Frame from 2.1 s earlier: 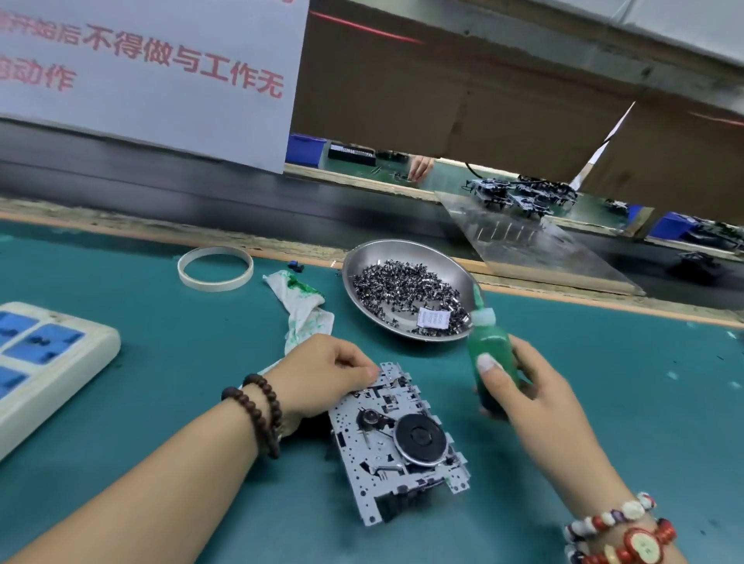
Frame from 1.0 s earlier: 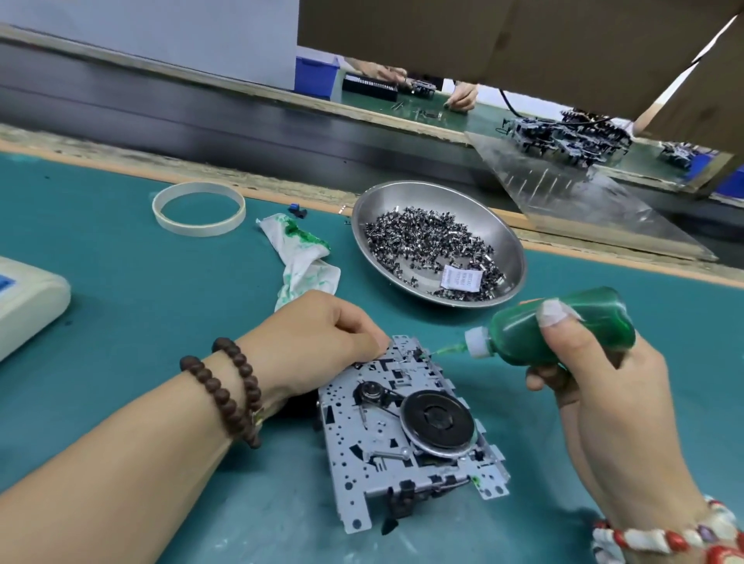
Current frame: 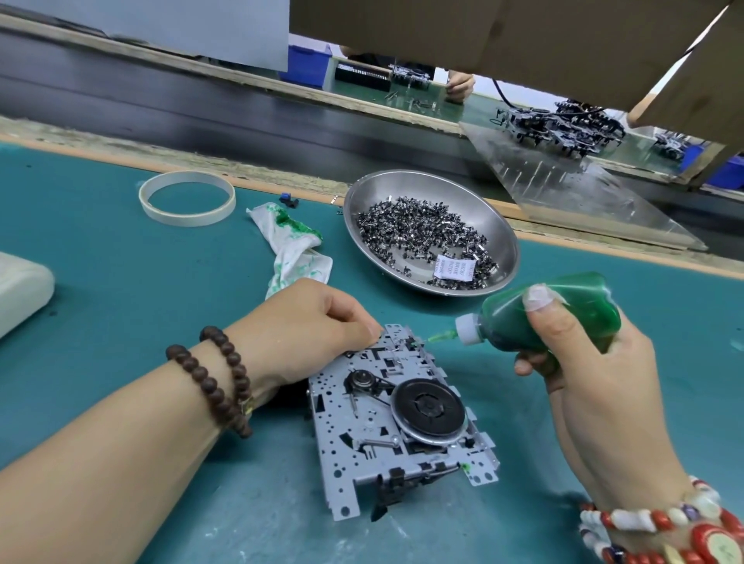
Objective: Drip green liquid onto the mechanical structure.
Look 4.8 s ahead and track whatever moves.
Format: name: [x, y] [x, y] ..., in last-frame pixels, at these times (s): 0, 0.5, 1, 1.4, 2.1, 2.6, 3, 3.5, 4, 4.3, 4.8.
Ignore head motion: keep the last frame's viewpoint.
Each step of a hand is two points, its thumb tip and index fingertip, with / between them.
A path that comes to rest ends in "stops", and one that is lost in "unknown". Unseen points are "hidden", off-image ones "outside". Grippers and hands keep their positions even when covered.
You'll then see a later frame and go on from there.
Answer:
green liquid squeeze bottle: [541, 315] [543, 315] [545, 314] [550, 313] [560, 311] [524, 319] [500, 327] [482, 352] stops
left hand: [384, 331]/[388, 345] [382, 333]/[386, 345] [381, 333]/[388, 346] [381, 332]/[387, 345] [385, 329]/[388, 344] [395, 320]/[395, 331] stops
right hand: [516, 297]/[521, 305] [533, 298]/[527, 303] [532, 299]/[526, 303] [537, 295]/[528, 303] [558, 294]/[536, 302] [527, 304]/[508, 312] [565, 315]/[442, 304] [466, 367]/[454, 339] [456, 357]/[456, 347] [465, 358]/[456, 345] [455, 369]/[454, 352]

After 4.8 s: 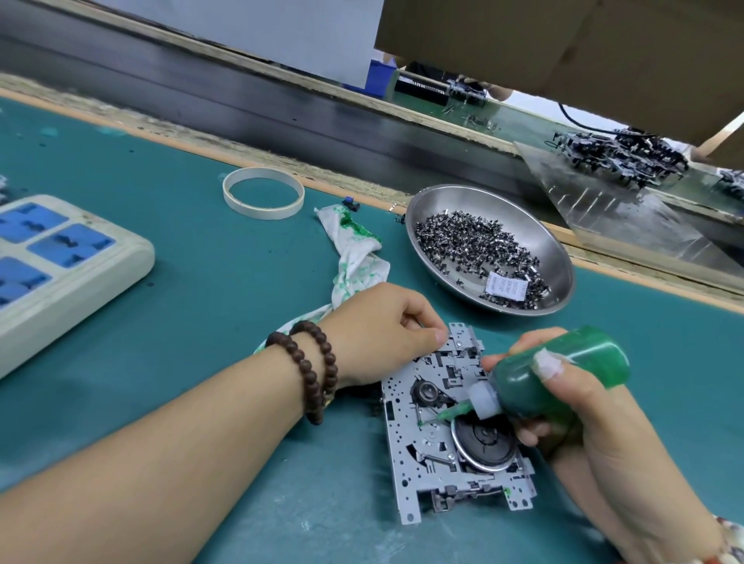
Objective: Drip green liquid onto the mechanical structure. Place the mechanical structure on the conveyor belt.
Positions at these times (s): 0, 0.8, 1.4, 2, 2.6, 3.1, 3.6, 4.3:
green liquid squeeze bottle: [552, 373] [547, 371] [547, 371] [561, 371] [568, 353] [559, 334] stops
metal cassette mechanism with black flywheel: [453, 422] [452, 421] [452, 422] [443, 415] [419, 369] [476, 263] [648, 285] [625, 214]
left hand: [451, 332]/[450, 342] [451, 332]/[450, 341] [450, 331]/[449, 341] [447, 322]/[449, 331] [427, 301]/[439, 305] [512, 180]/[538, 177] [702, 207]/[713, 220] [603, 187]/[597, 196]
right hand: [521, 383]/[521, 367] [574, 376]/[510, 364] [533, 368]/[504, 369] [605, 331]/[536, 321] [636, 387]/[556, 314] [648, 345]/[617, 311] outside/[720, 288] [671, 211]/[648, 219]

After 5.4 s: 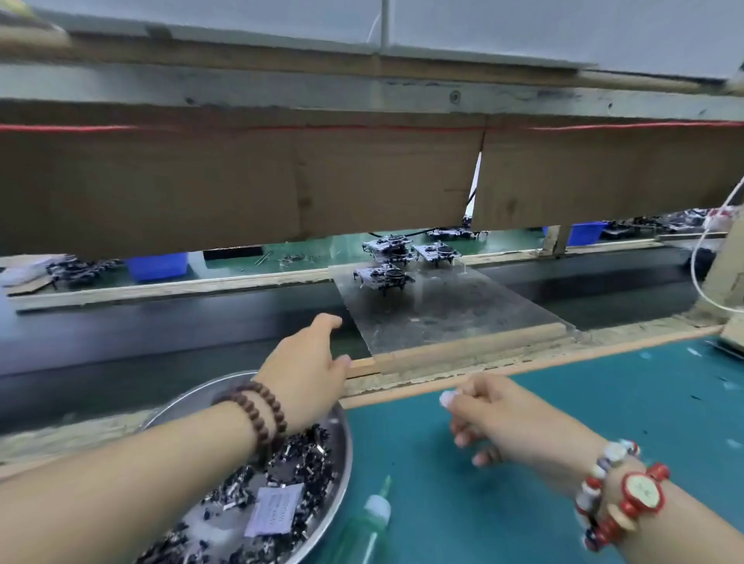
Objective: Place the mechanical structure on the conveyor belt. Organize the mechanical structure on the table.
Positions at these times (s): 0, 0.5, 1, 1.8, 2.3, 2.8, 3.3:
left hand: [349, 345]/[346, 311] outside/[341, 535] unknown
right hand: [436, 393]/[452, 409] [313, 561]/outside unknown

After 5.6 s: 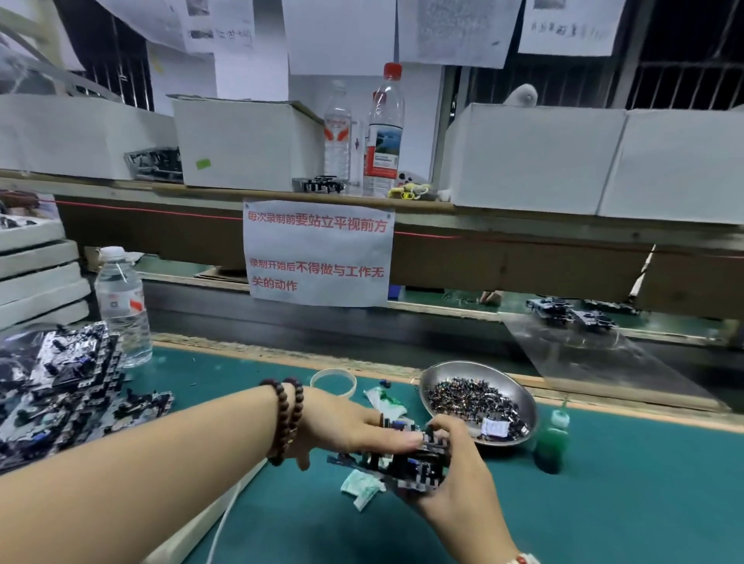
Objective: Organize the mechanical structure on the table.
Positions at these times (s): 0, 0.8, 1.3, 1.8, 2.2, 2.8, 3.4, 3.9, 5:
metal cassette mechanism with black flywheel: [401, 456] [313, 504] [291, 504] [268, 504] [269, 485] stops
metal cassette mechanism with black flywheel: [35, 419] [35, 419] [35, 419] [35, 419] [35, 419] [52, 436] [56, 429] [58, 425] [70, 344]
metal cassette mechanism with black flywheel: [130, 413] [130, 413] [130, 413] [130, 413] [130, 413] [130, 413] [130, 413] [136, 428] [157, 374]
left hand: [438, 438]/[396, 443] [317, 476]/[323, 465] unknown
right hand: [378, 488]/[411, 429] [310, 504]/[320, 500] unknown

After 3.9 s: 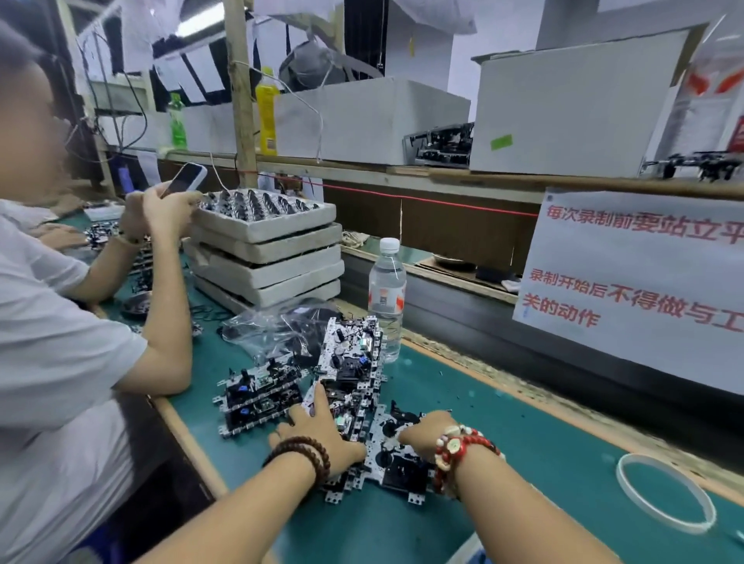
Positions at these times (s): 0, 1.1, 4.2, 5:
metal cassette mechanism with black flywheel: [341, 427] [494, 452] outside outside
metal cassette mechanism with black flywheel: [401, 454] [507, 461] hidden hidden
left hand: [364, 445]/[316, 380] [470, 356]/[460, 386] outside [693, 509]/[635, 514]
right hand: [405, 432]/[421, 431] [520, 435]/[516, 442] outside [723, 522]/[733, 532]

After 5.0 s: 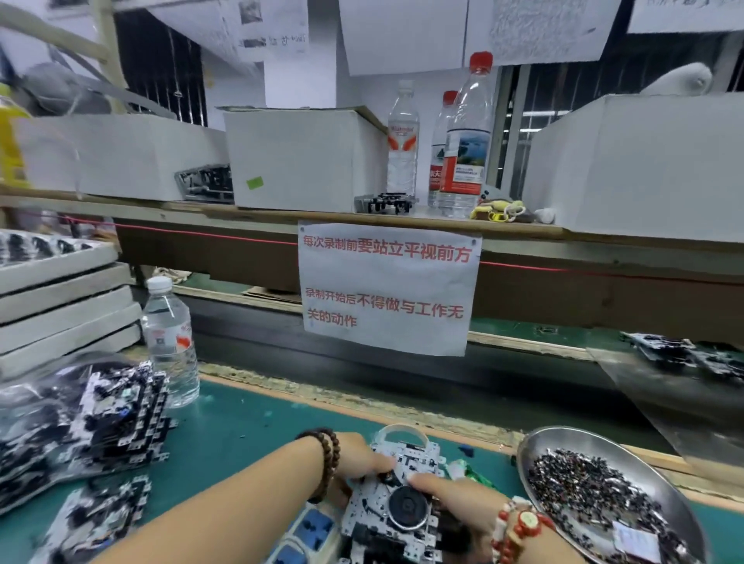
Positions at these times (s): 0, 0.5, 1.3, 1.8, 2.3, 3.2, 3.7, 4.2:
metal cassette mechanism with black flywheel: [395, 502] [392, 484] stops
left hand: [398, 455]/[371, 474] [281, 388]/[286, 390] [156, 422]/[83, 386] [55, 468]/[13, 413] outside/[9, 422] outside/[12, 444] [7, 494]/outside outside
right hand: [409, 458]/[433, 461] [390, 433]/[380, 438] [188, 442]/[181, 451] [174, 464]/[143, 485] [139, 487]/[124, 493] [154, 488]/[140, 506] [154, 491]/[141, 508] [154, 475]/[138, 487]

